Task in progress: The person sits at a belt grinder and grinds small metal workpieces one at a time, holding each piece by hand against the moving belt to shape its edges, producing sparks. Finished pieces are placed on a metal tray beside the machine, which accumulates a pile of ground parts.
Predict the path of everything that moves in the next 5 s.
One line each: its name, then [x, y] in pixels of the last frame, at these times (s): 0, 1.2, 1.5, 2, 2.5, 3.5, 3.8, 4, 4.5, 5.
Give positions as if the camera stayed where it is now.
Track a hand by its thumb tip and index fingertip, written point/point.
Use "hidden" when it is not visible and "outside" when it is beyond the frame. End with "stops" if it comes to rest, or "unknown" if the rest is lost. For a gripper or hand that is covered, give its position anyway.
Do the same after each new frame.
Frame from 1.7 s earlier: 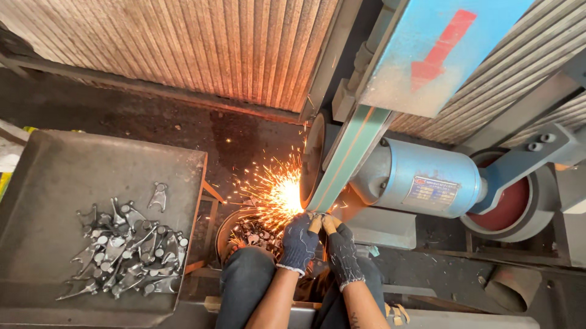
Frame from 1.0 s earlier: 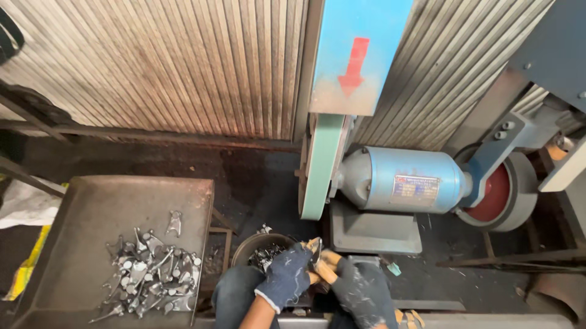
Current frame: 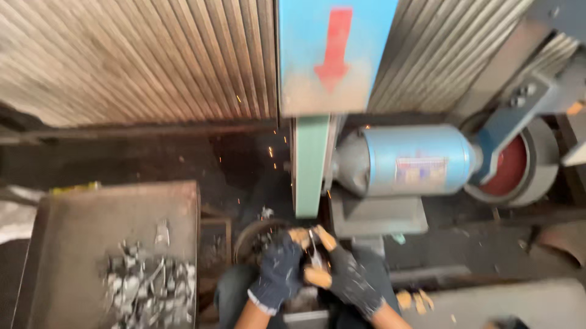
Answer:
small forked metal workpiece: [316, 250] [308, 222] [311, 243] [308, 219] [325, 210] hidden hidden hidden hidden hidden
small forked metal workpiece: [162, 234] [162, 234] [162, 234] [162, 234] [162, 234] [303, 255] [303, 228] [298, 218] [316, 217] [323, 215]
left hand: [313, 266]/[307, 238] [316, 232]/[320, 225] [319, 257]/[323, 239] [305, 221]/[301, 220] [328, 218]/[326, 220] [300, 264]/[284, 247] [303, 244]/[300, 245] [298, 222]/[296, 217] [316, 219]/[315, 218] [320, 219]/[320, 218]
right hand: [309, 268]/[317, 229] [303, 235]/[300, 233] [318, 253]/[314, 233] [308, 219]/[304, 227] [328, 200]/[322, 206] [318, 249]/[310, 243] [300, 241]/[289, 239] [298, 215]/[290, 218] [321, 216]/[317, 213] [334, 217]/[329, 218]

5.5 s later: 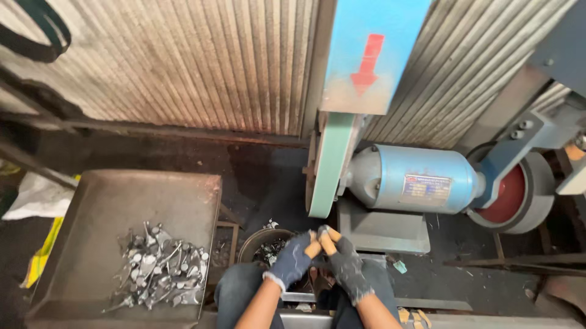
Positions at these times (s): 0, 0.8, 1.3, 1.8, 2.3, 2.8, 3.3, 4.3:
small forked metal workpiece: [321, 231] [314, 226] [320, 227] [317, 223] [329, 225] [327, 243] [318, 232] [323, 263]
left hand: [322, 242]/[325, 236] [318, 228]/[312, 225] [306, 228]/[313, 223] [317, 221]/[315, 221] [328, 224]/[326, 224] [330, 254]/[325, 247] [319, 229]/[329, 231] [331, 285]/[316, 248]
right hand: [322, 237]/[320, 230] [322, 225]/[309, 226] [314, 226]/[314, 230] [325, 224]/[317, 224] [334, 224]/[327, 223] [323, 251]/[325, 242] [312, 245]/[314, 223] [322, 265]/[309, 260]

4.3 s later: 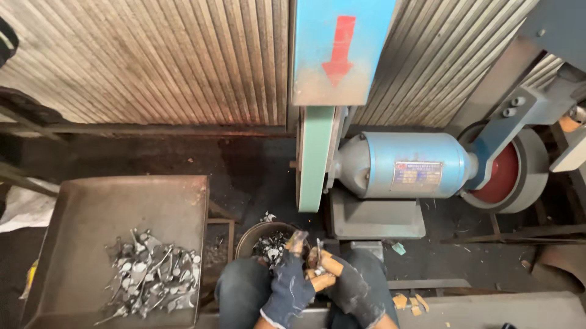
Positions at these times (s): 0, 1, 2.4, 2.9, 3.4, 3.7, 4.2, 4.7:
small forked metal workpiece: [318, 256] [312, 223] [331, 211] hidden hidden hidden hidden hidden
small forked metal workpiece: hidden hidden hidden [134, 222] [313, 270] [307, 238] [309, 218] [313, 215]
left hand: [326, 278]/[309, 241] [314, 227]/[322, 225] [333, 223]/[330, 222] [143, 217]/[136, 210] [304, 270]/[303, 262] [311, 252]/[307, 250] [311, 219]/[314, 219] [313, 212]/[312, 217]
right hand: [316, 259]/[303, 254] [297, 227]/[299, 228] [327, 218]/[329, 211] [291, 275]/[286, 265] [318, 246]/[312, 250] [304, 241]/[293, 246] [311, 223]/[309, 227] [317, 216]/[310, 218]

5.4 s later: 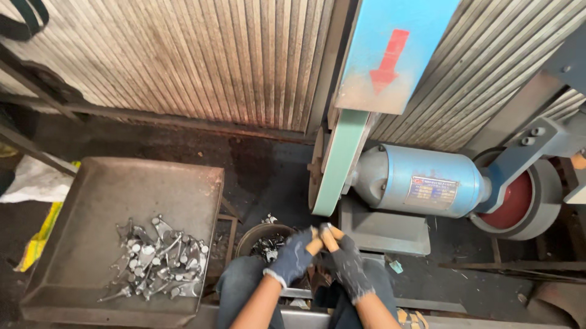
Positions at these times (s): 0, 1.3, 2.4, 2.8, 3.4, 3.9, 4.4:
small forked metal workpiece: [322, 228] [316, 224] [331, 222] [321, 252] [319, 227] [322, 252] [324, 248]
left hand: [323, 239]/[324, 233] [314, 226]/[317, 220] [332, 221]/[329, 223] [316, 250]/[312, 240] [326, 230]/[332, 225] [318, 271]/[318, 243] [335, 271]/[334, 252]
right hand: [320, 242]/[327, 226] [316, 225]/[312, 227] [337, 224]/[329, 227] [324, 258]/[329, 252] [308, 234]/[306, 231] [316, 268]/[323, 235] [327, 268]/[323, 244]

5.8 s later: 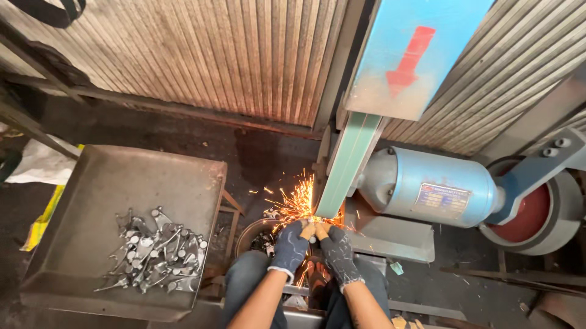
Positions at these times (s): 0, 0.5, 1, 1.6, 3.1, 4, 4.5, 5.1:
small forked metal workpiece: [316, 223] [339, 222] hidden hidden hidden hidden hidden hidden
small forked metal workpiece: hidden hidden hidden [312, 265] [331, 224] [324, 224] [319, 229] [319, 221]
left hand: [316, 223]/[311, 217] [348, 222]/[351, 227] [182, 199]/[167, 199] [321, 284]/[311, 252] [332, 221]/[331, 224] [319, 224]/[319, 221] [334, 236]/[331, 230] [320, 223]/[322, 220]
right hand: [318, 223]/[317, 224] [346, 208]/[336, 210] [318, 278]/[314, 261] [319, 254]/[309, 258] [340, 223]/[332, 228] [322, 222]/[324, 223] [332, 224]/[318, 221] [321, 224]/[317, 228]

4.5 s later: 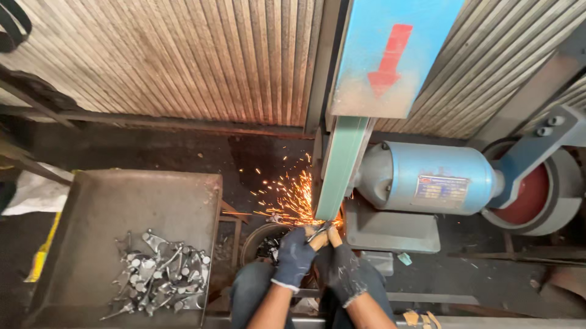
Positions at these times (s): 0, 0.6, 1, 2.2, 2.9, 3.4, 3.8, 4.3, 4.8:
small forked metal workpiece: [320, 230] [319, 222] [328, 223] [326, 234] [327, 252] [331, 267] [324, 232] [322, 238] [315, 229]
left hand: [336, 237]/[332, 230] [320, 225]/[322, 221] [327, 222]/[325, 219] [331, 236]/[337, 234] [329, 270]/[330, 242] [339, 289]/[336, 254] [327, 233]/[334, 225] [321, 238]/[330, 231] [315, 233]/[316, 229]
right hand: [332, 224]/[318, 223] [322, 226]/[318, 229] [334, 224]/[328, 223] [324, 251]/[322, 226] [317, 266]/[322, 237] [334, 280]/[327, 264] [311, 231]/[308, 225] [312, 251]/[313, 229] [319, 233]/[317, 231]

